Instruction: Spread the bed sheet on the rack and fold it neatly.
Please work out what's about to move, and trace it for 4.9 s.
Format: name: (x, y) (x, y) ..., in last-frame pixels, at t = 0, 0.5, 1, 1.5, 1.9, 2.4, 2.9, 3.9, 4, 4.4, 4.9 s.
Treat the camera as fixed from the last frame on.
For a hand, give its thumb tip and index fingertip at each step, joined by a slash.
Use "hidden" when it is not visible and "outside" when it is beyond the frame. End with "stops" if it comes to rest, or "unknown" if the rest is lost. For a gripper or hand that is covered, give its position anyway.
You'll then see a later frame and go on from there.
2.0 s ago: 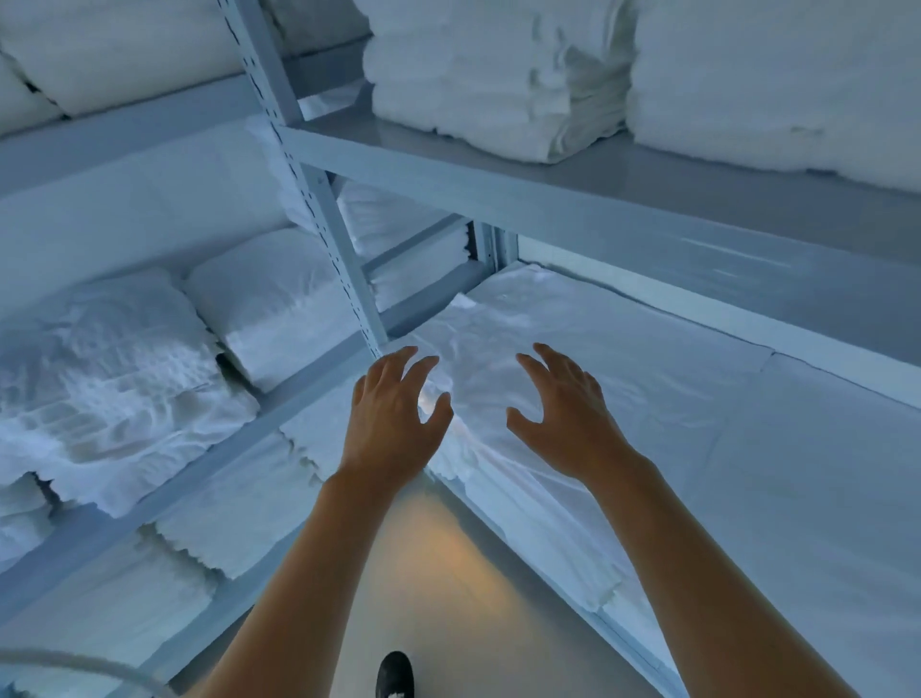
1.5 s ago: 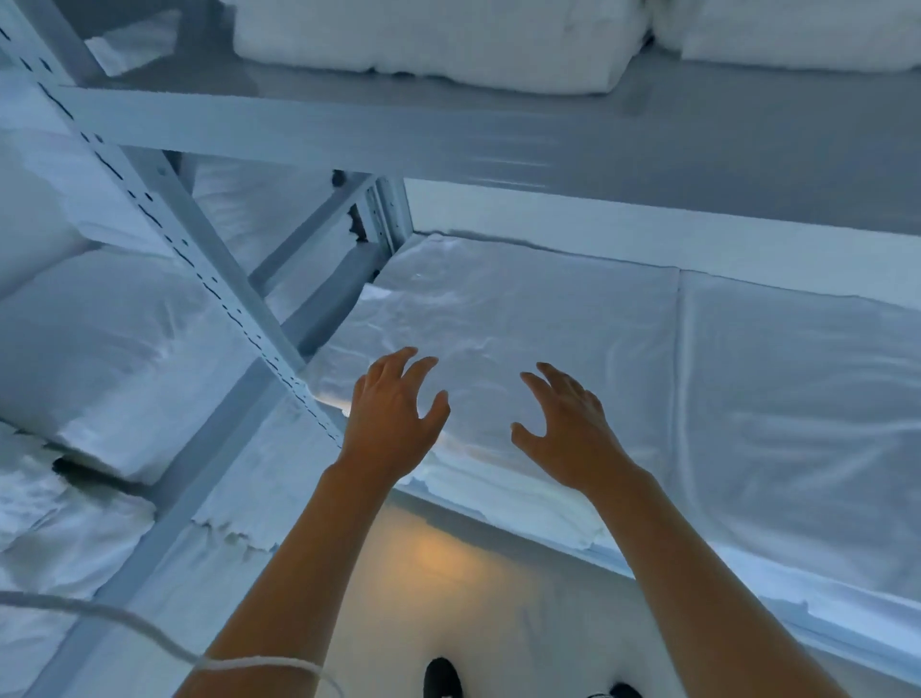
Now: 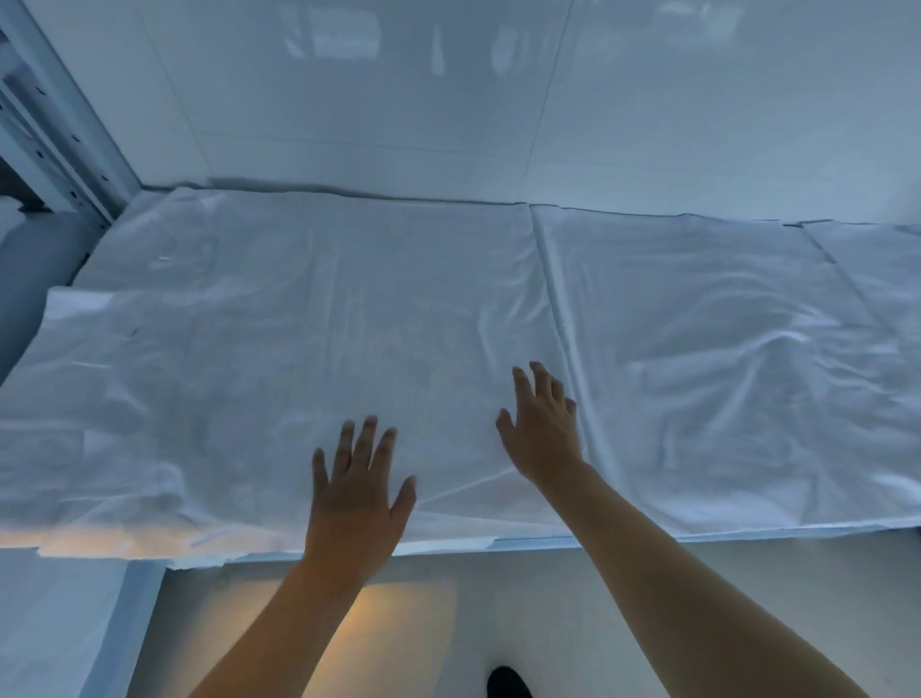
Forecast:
white bed sheet: (295, 363) (295, 363) (295, 363) (312, 380) (310, 382) (309, 386) (297, 383) (271, 358) (260, 346) (266, 380) (280, 390)
left hand: (410, 474)/(391, 432) (546, 467)/(521, 427) (588, 468)/(548, 443) (593, 427)/(543, 419) (533, 435)/(529, 427) (549, 427)/(533, 415) (502, 432)/(514, 416) (255, 402)/(256, 395) (171, 379)/(177, 385) outside (114, 478)/(111, 431)
right hand: (505, 412)/(520, 371) (539, 404)/(566, 370) (540, 392)/(565, 349) (540, 383)/(539, 327) (523, 348)/(528, 330) (529, 284)/(530, 272) (521, 252)/(530, 225) (361, 177)/(356, 177) (313, 160)/(304, 162) (58, 197)/(91, 213) (207, 325)/(224, 292)

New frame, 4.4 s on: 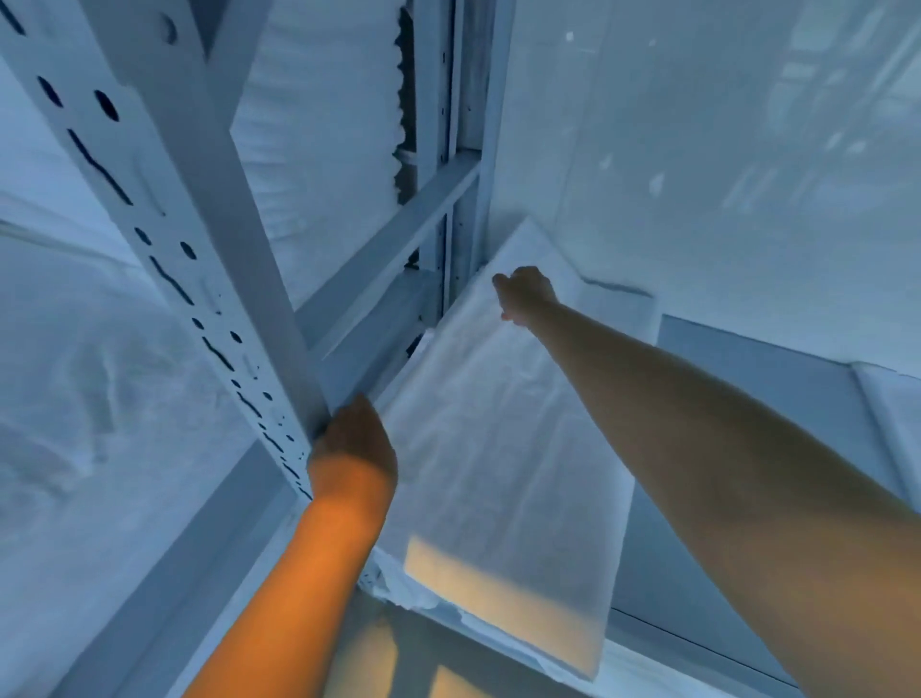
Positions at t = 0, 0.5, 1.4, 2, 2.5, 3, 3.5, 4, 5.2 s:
white bed sheet: (507, 446) (515, 460) (676, 542) (660, 551) (663, 537) (681, 534) (633, 534) (631, 538) (667, 570)
left hand: (370, 439)/(362, 408) (471, 521)/(471, 475) (593, 563)/(559, 508) (578, 574)/(541, 519) (570, 570)/(535, 569) (587, 533)/(571, 576) (492, 560)/(493, 530) (582, 526)/(574, 479) (676, 627)/(663, 561)
right hand: (504, 280)/(507, 293) (546, 402)/(558, 374) (606, 446)/(607, 406) (569, 407)/(575, 377) (590, 399)/(607, 389) (638, 327)/(646, 345) (565, 403)/(567, 378) (710, 480)/(719, 444) (794, 656)/(792, 588)

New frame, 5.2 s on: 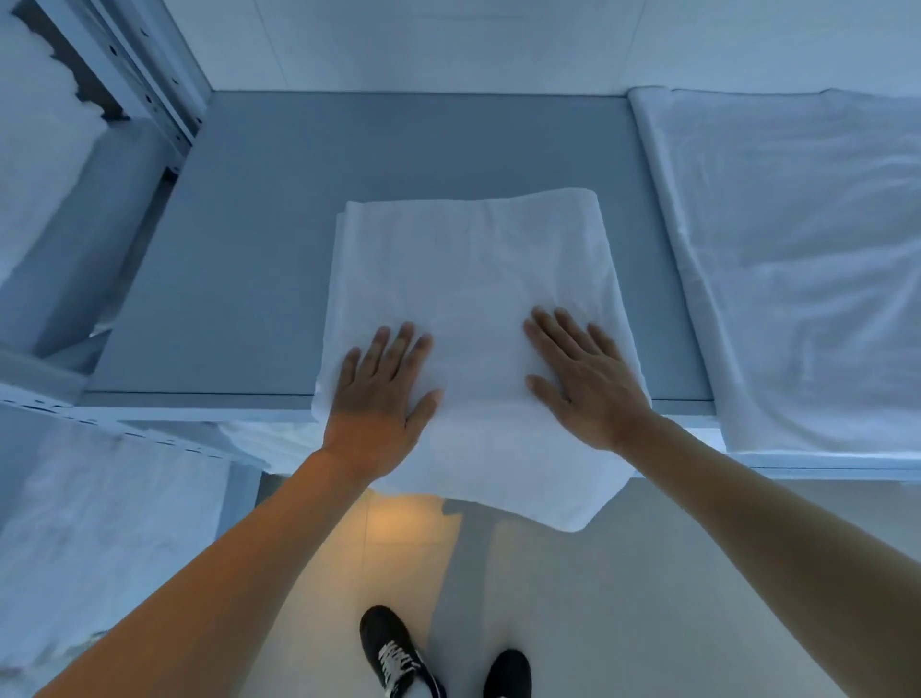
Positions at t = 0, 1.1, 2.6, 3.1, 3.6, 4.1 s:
white bed sheet: (478, 353) (461, 352) (400, 304) (392, 294) (354, 276) (311, 256)
left hand: (432, 389)/(422, 340) (345, 349)/(366, 299) (415, 327)/(414, 283) (382, 308)/(398, 267) (354, 313)/(346, 278) (291, 261)/(304, 229)
right hand: (534, 374)/(535, 320) (580, 338)/(572, 282) (459, 234)/(470, 197) (454, 307)/(464, 260) (382, 328)/(406, 292) (368, 302)/(375, 250)

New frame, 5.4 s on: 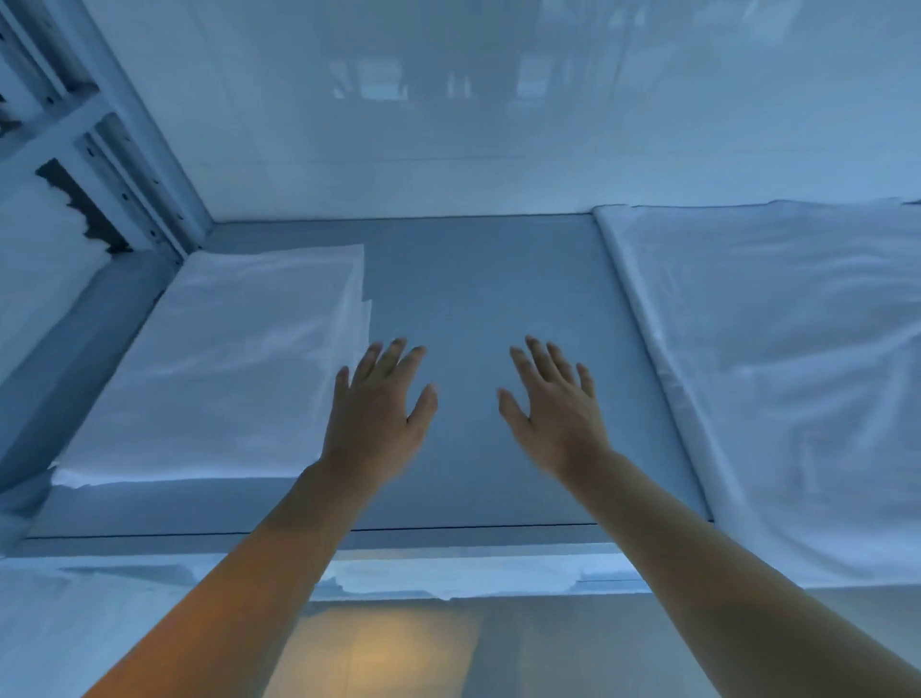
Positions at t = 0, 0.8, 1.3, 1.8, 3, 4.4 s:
white hemmed bed sheet: (799, 374) outside outside (819, 398) (688, 412) (879, 379)
left hand: (429, 385)/(422, 349) (750, 423)/(728, 376) (712, 426)/(682, 379) (606, 430)/(588, 385) (643, 413)/(626, 366) (908, 429)/(881, 382)
right hand: (504, 390)/(518, 346) (788, 434)/(786, 386) (730, 438)/(733, 387) (627, 440)/(638, 387) (660, 436)/(670, 391) outside

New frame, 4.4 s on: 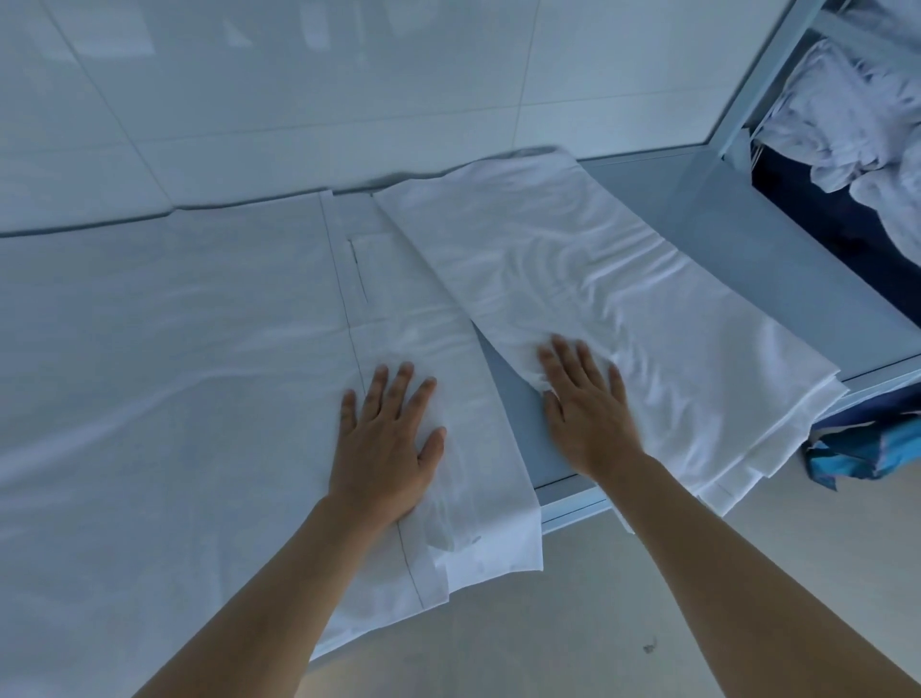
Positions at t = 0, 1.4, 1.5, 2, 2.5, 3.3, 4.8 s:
white hemmed bed sheet: (230, 432) (313, 424) (313, 424) (313, 424) (313, 424) (313, 424) outside
narrow folded white sheet: (612, 309) (706, 296) (710, 299) (730, 314) (760, 293) (706, 279) (706, 279)
left hand: (438, 426)/(427, 376) (468, 374)/(454, 332) (468, 375)/(454, 333) (502, 450)/(489, 403) (515, 432)/(497, 387) (210, 497)/(208, 446) outside
right hand: (551, 393)/(548, 346) (571, 287)/(574, 259) (571, 294)/(580, 264) (616, 359)/(616, 324) (647, 325)/(647, 294) (307, 415)/(321, 367) outside

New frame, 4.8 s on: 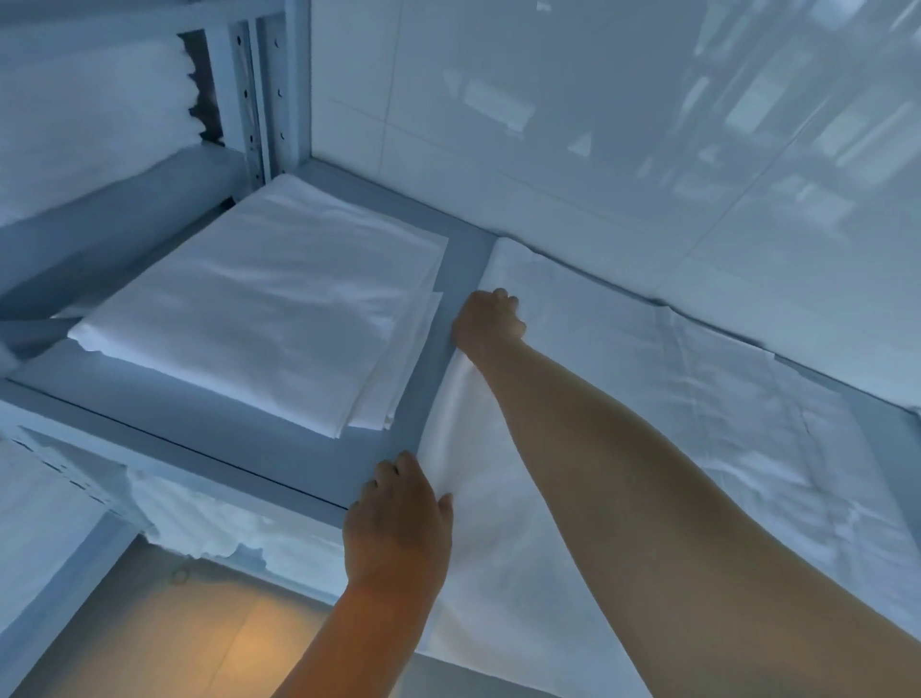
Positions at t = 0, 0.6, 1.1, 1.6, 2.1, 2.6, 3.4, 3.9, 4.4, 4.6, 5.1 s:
white hemmed bed sheet: (676, 425) (707, 440) outside outside (914, 604) (857, 599) (742, 575) (752, 562) (772, 573) (763, 574) (781, 595)
left hand: (454, 483)/(413, 462) (482, 486)/(463, 481) (918, 563)/(920, 568) outside (837, 608)/(803, 547) (760, 660)/(724, 577) (658, 662)/(640, 577) (656, 613)/(647, 579) (671, 526)/(658, 473) (662, 548)/(643, 489) (671, 557)/(651, 493)
right hand: (475, 329)/(484, 311) (514, 313)/(503, 307) (759, 315)/(753, 307) outside (868, 522)/(867, 490) (783, 560)/(779, 512) (612, 429)/(611, 395) (783, 483)/(795, 461) (806, 605)/(810, 557) (796, 602)/(799, 550) (795, 604)/(785, 547)

